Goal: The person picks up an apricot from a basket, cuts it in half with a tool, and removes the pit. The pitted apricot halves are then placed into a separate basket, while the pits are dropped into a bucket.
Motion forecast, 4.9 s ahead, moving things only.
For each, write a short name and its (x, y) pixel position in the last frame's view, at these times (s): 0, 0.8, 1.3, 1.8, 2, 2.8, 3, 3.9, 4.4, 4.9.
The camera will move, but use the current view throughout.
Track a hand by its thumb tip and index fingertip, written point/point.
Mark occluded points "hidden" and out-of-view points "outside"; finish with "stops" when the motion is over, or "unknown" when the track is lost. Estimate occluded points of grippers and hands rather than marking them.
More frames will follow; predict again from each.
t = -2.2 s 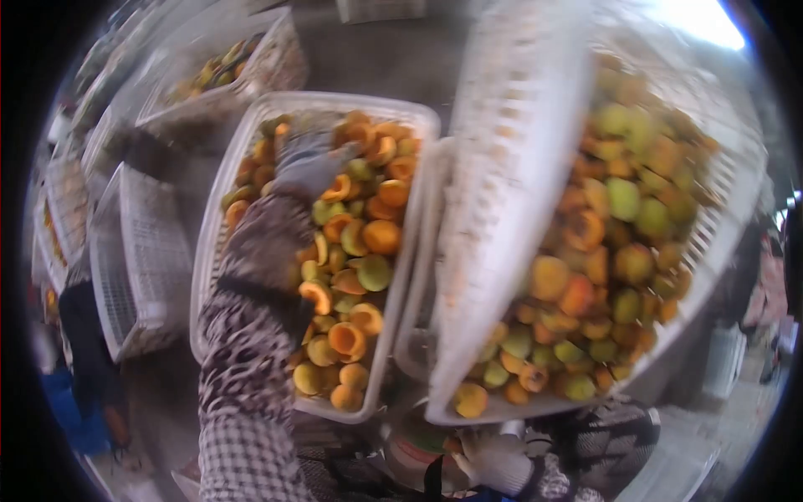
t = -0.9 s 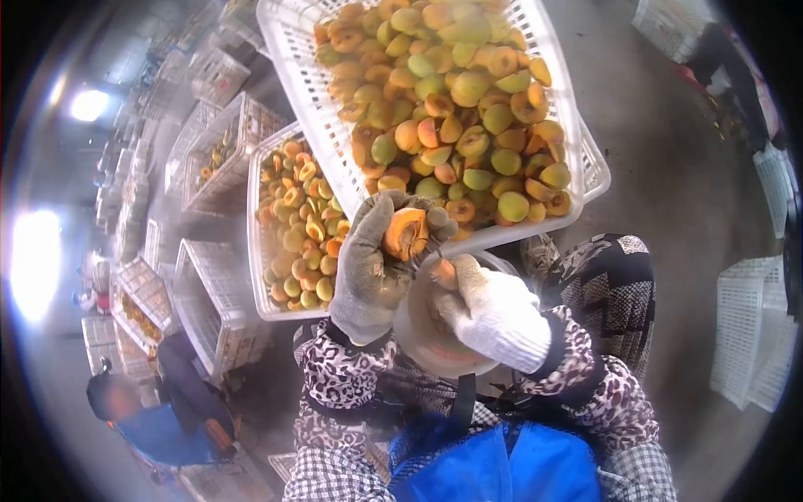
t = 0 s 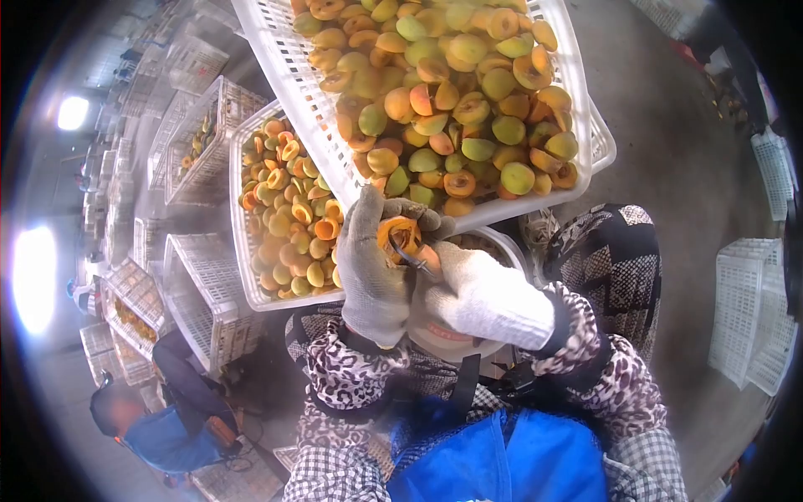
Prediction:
pitting tool with wooden handle and metal loop: (422, 256) (436, 259) (434, 272) (472, 295) (499, 279) (447, 232) (443, 227) (438, 248) (434, 258) (479, 298)
orange apricot half: (398, 240) (424, 234) (419, 245) (285, 221) hidden hidden hidden hidden hidden hidden
orange apricot half: hidden hidden hidden hidden hidden (418, 192) (414, 202) (413, 229) (416, 230) (298, 219)
left hand: (364, 196)/(415, 212) (393, 189)/(440, 214) (403, 199)/(432, 224) (284, 201)/(298, 203) (292, 157)/(272, 153) (385, 165)/(421, 157) (379, 168)/(421, 162) (369, 179)/(426, 193) (393, 179)/(420, 209) (270, 197)/(295, 200)
right hand: (431, 282)/(436, 269) (445, 282)/(444, 268) (446, 306)/(435, 305) (476, 327)/(478, 307) (505, 287)/(506, 273) (453, 265)/(461, 236) (449, 255)/(463, 238) (446, 283)/(442, 264) (445, 255)/(432, 289) (490, 306)/(486, 298)

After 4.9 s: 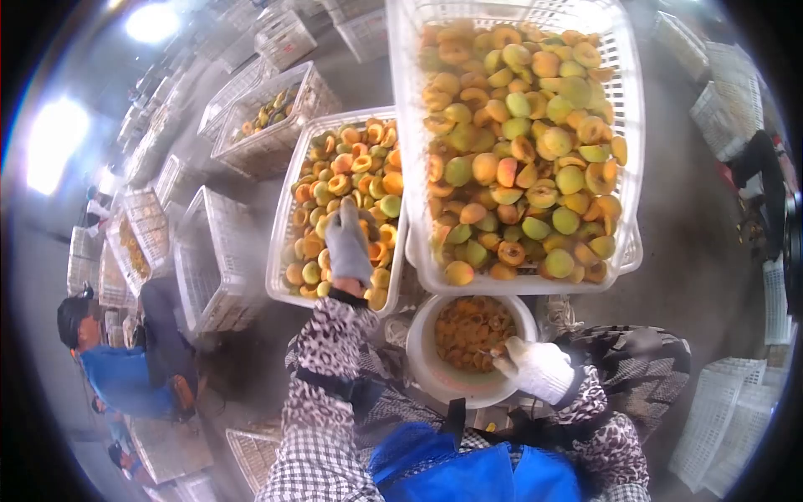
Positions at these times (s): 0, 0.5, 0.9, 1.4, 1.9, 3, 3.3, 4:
pitting tool with wooden handle and metal loop: (499, 354) (521, 356) (556, 314) (511, 300) (492, 306) (470, 352) (505, 357) hidden
orange apricot half: hidden hidden (515, 213) (500, 282) (482, 285) (446, 301) hidden hidden
left hand: (348, 201)/(365, 213) (533, 148)/(512, 139) (515, 203)/(521, 189) (478, 233)/(513, 257) (472, 238)/(497, 267) (437, 261)/(454, 272) (357, 194)/(344, 193) (523, 258)/(513, 244)
right hand: (507, 363)/(505, 356) (520, 370)/(539, 365) (560, 335)/(561, 313) (510, 326)/(526, 312) (489, 325)/(495, 319) (479, 370)/(474, 369) (524, 384)/(529, 378) (535, 351)/(544, 342)

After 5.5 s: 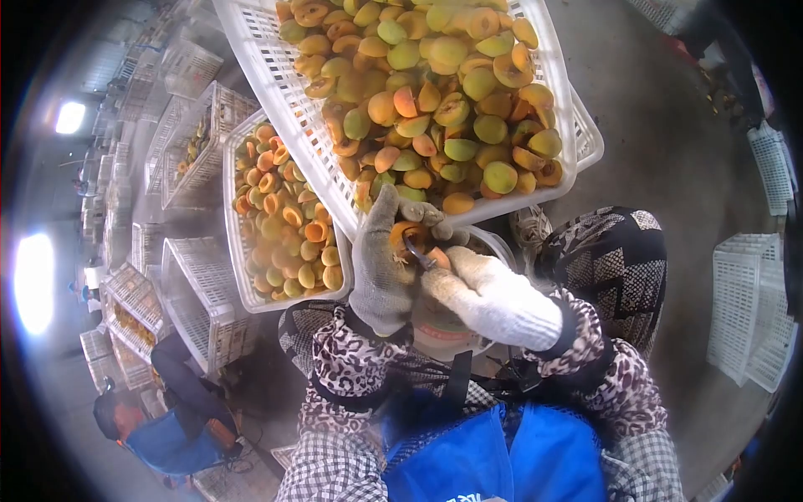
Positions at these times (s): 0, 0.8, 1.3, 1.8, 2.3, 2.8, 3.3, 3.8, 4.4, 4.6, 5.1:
pitting tool with wooden handle and metal loop: (432, 257) (430, 266) (411, 301) (475, 298) (456, 253) (418, 252) (406, 261) (418, 268) (427, 271) (419, 276) (466, 310)
orange apricot half: (408, 240) (413, 254) (380, 270) hidden hidden hidden hidden hidden hidden hidden hidden
yellow-green apricot half: hidden hidden hidden hidden (387, 184) (384, 239) (383, 247) (395, 248) (418, 247) (405, 255) (342, 260)
left hand: (381, 191)/(413, 215) (416, 212)/(421, 241) (371, 222)/(384, 243) (343, 135)/(331, 104) (355, 166)/(388, 145) (362, 211)/(393, 197) (352, 214)/(391, 216) (368, 205)/(409, 219) (422, 219)/(434, 221) (401, 216)/(428, 226) (320, 233)/(336, 231)
right hand: (433, 275)/(451, 279) (435, 284)/(434, 308) (416, 331)/(413, 319) (497, 324)/(507, 313) (467, 275)/(460, 249) (431, 282)/(439, 257) (410, 296)/(427, 278) (412, 291)/(414, 284) (424, 298)/(429, 311) (428, 299)/(420, 308) (462, 316)/(469, 300)

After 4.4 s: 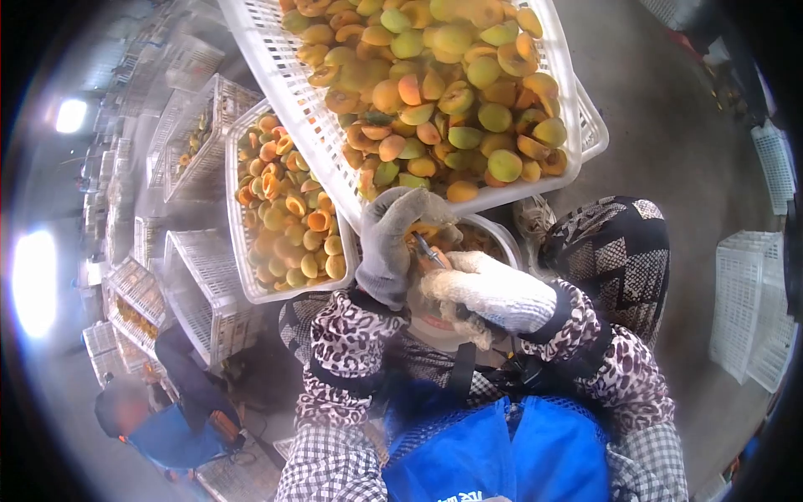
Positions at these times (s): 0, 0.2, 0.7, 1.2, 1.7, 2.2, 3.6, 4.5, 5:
pitting tool with wooden handle and metal loop: (432, 256) (424, 261) (469, 299) (429, 293) (418, 289) (413, 275) (491, 245) (428, 208) (437, 211)
yellow-green apricot half: (423, 232) (409, 239) (346, 248) (280, 240) hidden hidden hidden hidden hidden
yellow-orange apricot half: hidden hidden hidden hidden hidden hidden (345, 93) (397, 186) (413, 202)
left hand: (427, 203)/(439, 207) (406, 200)/(433, 211) (323, 220)/(340, 219) (287, 241)/(279, 236) (288, 189)/(273, 171) (278, 172)/(270, 160) (338, 100)/(338, 72) (350, 156)/(398, 151) (423, 189)/(413, 163)
right hand: (428, 283)/(434, 297) (433, 284)/(424, 294) (466, 305)/(473, 289) (430, 303)/(440, 291) (420, 298)/(433, 283) (412, 288)/(423, 269) (490, 268)/(495, 234) (433, 239)/(442, 205) (442, 245)/(456, 217)

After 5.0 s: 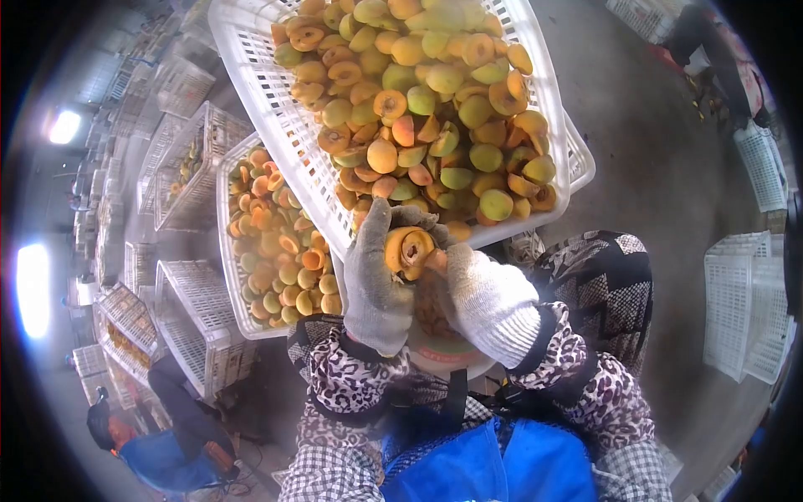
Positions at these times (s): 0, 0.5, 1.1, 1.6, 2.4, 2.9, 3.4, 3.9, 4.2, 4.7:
pitting tool with wooden handle and metal loop: (433, 259) (434, 277) (451, 282) (451, 300) (460, 320) (443, 320) (497, 318) (509, 293) (465, 271) (413, 272)
white plastic basket of pitted apricot halves: (279, 238) (279, 238) (279, 238) (279, 238) (285, 235) (292, 225) (276, 234) stops
yellow-orange apricot half: (409, 250) (412, 255) (438, 259) (438, 272) hidden hidden hidden hidden hidden hidden
yellow-orange apricot half: hidden hidden hidden hidden hidden hidden hidden (362, 143) (374, 231) (383, 266)
left hand: (419, 237)/(408, 210) (388, 205)/(425, 225) (429, 215)/(434, 231) (442, 226)/(459, 252) (247, 306)/(255, 312) (247, 297)/(234, 307) (425, 99)/(437, 70) (357, 133)/(361, 118) (334, 217)/(366, 188) (387, 258)/(378, 225)
right hand: (439, 291)/(451, 263) (433, 302)/(434, 291) (453, 315)/(447, 319) (463, 327)/(456, 337) (465, 326)/(473, 313) (453, 329)/(461, 319) (503, 319)/(515, 315) (515, 314)/(515, 295) (465, 309)/(462, 283) (433, 301)/(438, 275)

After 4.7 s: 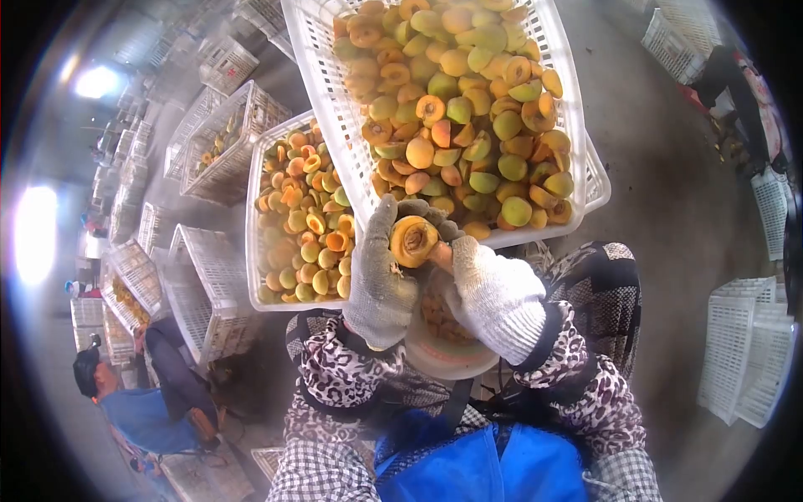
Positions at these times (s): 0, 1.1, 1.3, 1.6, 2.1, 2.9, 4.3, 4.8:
pitting tool with wooden handle and metal loop: (438, 252) (441, 270) (445, 270) (450, 278) (435, 300) (475, 330) (445, 272) (449, 280)
yellow-orange apricot half: (413, 241) (433, 248) (438, 245) (446, 252) (408, 256) hidden hidden hidden
orange apricot half: hidden hidden hidden hidden hidden hidden (425, 248) (448, 250)
left hand: (419, 233)/(414, 205) (421, 210)/(449, 230) (428, 206)/(448, 223) (453, 220)/(457, 237) (408, 226)/(422, 238) (426, 156)/(435, 132) (394, 211)/(440, 226) (439, 208)/(459, 238)
right hand: (452, 281)/(460, 258) (445, 298)/(445, 289) (447, 292)/(448, 287) (448, 307)/(442, 312) (435, 332)/(421, 322) (480, 341)/(485, 331) (445, 306)/(440, 314) (447, 313)/(441, 317)

